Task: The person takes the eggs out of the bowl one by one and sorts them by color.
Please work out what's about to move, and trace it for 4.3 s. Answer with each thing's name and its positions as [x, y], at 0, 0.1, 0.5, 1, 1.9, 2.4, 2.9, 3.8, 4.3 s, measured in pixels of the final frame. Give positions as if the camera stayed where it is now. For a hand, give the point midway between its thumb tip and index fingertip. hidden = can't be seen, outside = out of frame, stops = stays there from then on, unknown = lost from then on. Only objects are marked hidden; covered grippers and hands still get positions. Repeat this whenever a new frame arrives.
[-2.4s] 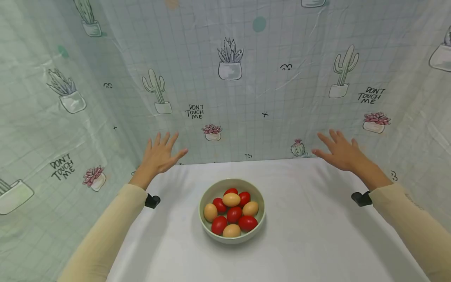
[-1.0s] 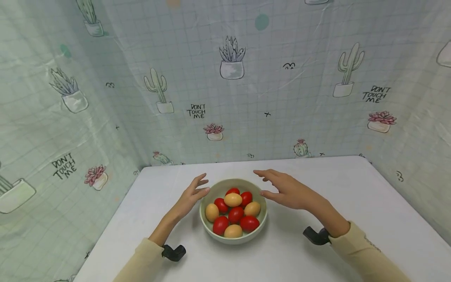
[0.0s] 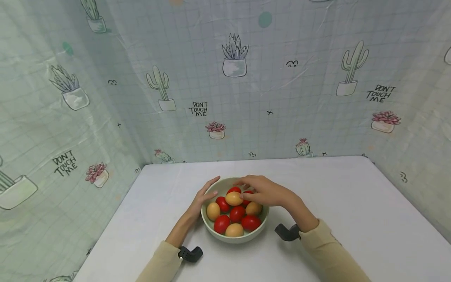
tan egg: [234, 199] [234, 199] [233, 198] [233, 198] [235, 194] [236, 192] [246, 186] [255, 179] [265, 176]
right hand: [236, 192] [235, 192] [231, 197] [231, 201] [231, 196] [233, 193] [243, 186] [250, 180] [259, 175]

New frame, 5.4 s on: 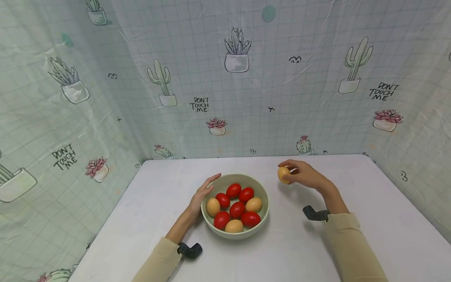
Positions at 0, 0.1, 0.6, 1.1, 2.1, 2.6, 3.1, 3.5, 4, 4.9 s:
tan egg: [284, 175] [284, 175] [281, 181] [281, 183] stops
right hand: [279, 174] [279, 176] [279, 181] [278, 182] [278, 182] [278, 182] [278, 182] [279, 180] [273, 173] [228, 191]

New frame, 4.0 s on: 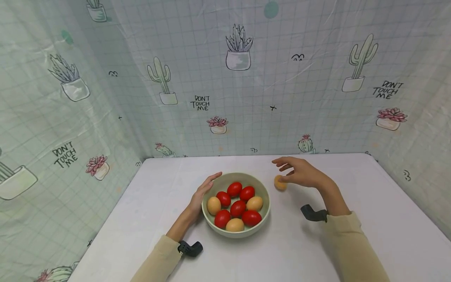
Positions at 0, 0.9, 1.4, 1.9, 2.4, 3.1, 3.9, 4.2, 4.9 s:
tan egg: [214, 206] [214, 206] [214, 206] [213, 206] [213, 206] [226, 188] [262, 179] [276, 177] [293, 173]
right hand: [275, 172] [228, 191] [215, 197] [212, 204] [211, 206] [224, 189] [259, 180] [273, 179] [289, 171]

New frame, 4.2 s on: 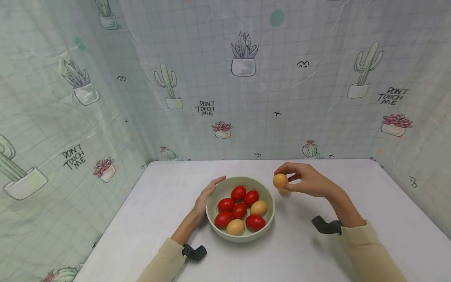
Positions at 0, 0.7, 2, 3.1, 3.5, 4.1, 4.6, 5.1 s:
tan egg: [280, 181] [298, 178] [302, 185] stops
right hand: [278, 183] [293, 175] [298, 185] [298, 185] [297, 186] [299, 182] [295, 179] [288, 179]

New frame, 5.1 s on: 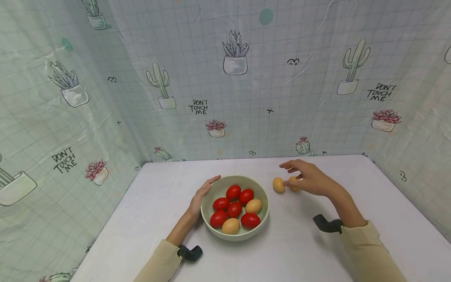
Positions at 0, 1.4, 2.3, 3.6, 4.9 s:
tan egg: [230, 226] [230, 226] [230, 226] [231, 227] [230, 206]
right hand: [282, 176] [243, 192] [225, 219] [225, 231] [224, 207]

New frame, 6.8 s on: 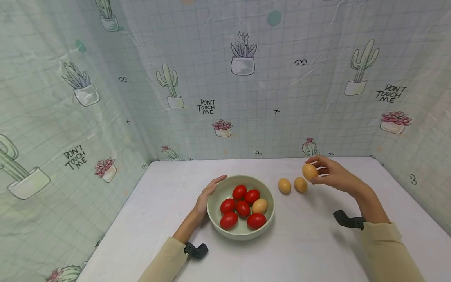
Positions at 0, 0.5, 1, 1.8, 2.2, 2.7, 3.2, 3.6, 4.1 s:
tan egg: [310, 172] [320, 174] [319, 180] [318, 183] stops
right hand: [307, 173] [316, 174] [316, 180] [316, 183] [316, 183] [318, 181] [313, 171] [301, 171] [273, 174]

